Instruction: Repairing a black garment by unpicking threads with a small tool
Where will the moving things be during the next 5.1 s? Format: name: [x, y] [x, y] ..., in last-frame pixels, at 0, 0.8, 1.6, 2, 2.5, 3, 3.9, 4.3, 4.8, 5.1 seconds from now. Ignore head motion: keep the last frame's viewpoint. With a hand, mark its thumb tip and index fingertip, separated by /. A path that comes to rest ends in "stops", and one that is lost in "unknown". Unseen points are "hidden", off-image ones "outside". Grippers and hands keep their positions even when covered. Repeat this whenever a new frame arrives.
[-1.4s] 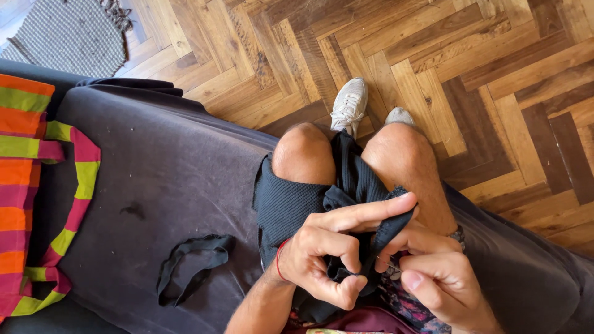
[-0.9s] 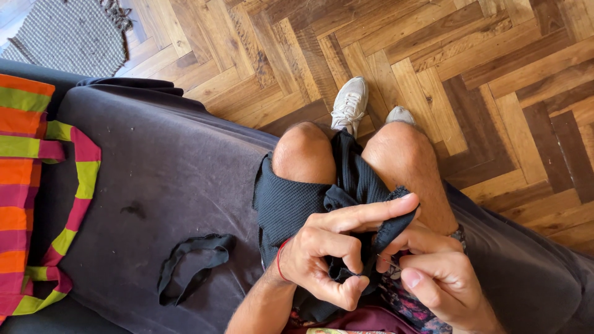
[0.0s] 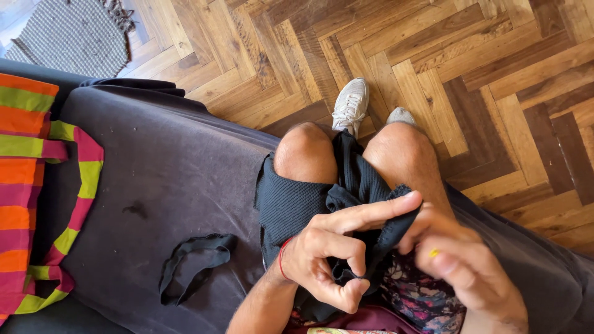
black ribbed garment: [327, 204] [342, 211] [335, 210] stops
yellow-handled seam ripper: [433, 253] [551, 288] [477, 216] [462, 274] [418, 281] [410, 273] [413, 283] [414, 283] [412, 284] [408, 281]
left hand: [369, 283]/[354, 280] [355, 280]/[351, 270] [405, 272]/[399, 264] [397, 267]/[386, 266] [397, 268]/[384, 273] [398, 278]/[383, 282] [390, 275]/[374, 277] stops
right hand: [438, 262]/[436, 280] [458, 287]/[510, 298] [419, 241]/[464, 242] [460, 274]/[445, 298] [420, 281]/[400, 297] [413, 276]/[421, 300] [416, 284]/[413, 302] [420, 286]/[418, 305] [414, 286]/[411, 302] [411, 284]/[409, 298]

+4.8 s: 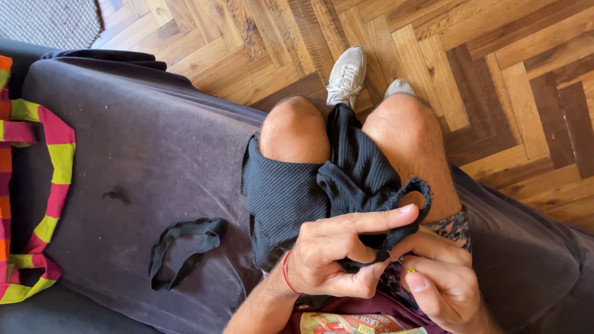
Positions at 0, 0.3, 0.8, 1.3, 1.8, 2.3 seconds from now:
black ribbed garment: [328, 188] [328, 189] [328, 189] [321, 191] [301, 193] [298, 189]
yellow-handled seam ripper: [410, 270] [406, 267] [407, 268] [377, 264] [371, 275] [379, 274]
left hand: [383, 265]/[368, 266] [384, 268]/[369, 267] [382, 266]/[365, 266] [352, 268]/[335, 262] [325, 270]/[314, 264] [337, 266]/[327, 259]
right hand: [413, 274]/[409, 288] [409, 271]/[406, 283] [413, 272]/[406, 287] [379, 272]/[374, 275] [366, 282]/[357, 284] [373, 279]/[380, 293]

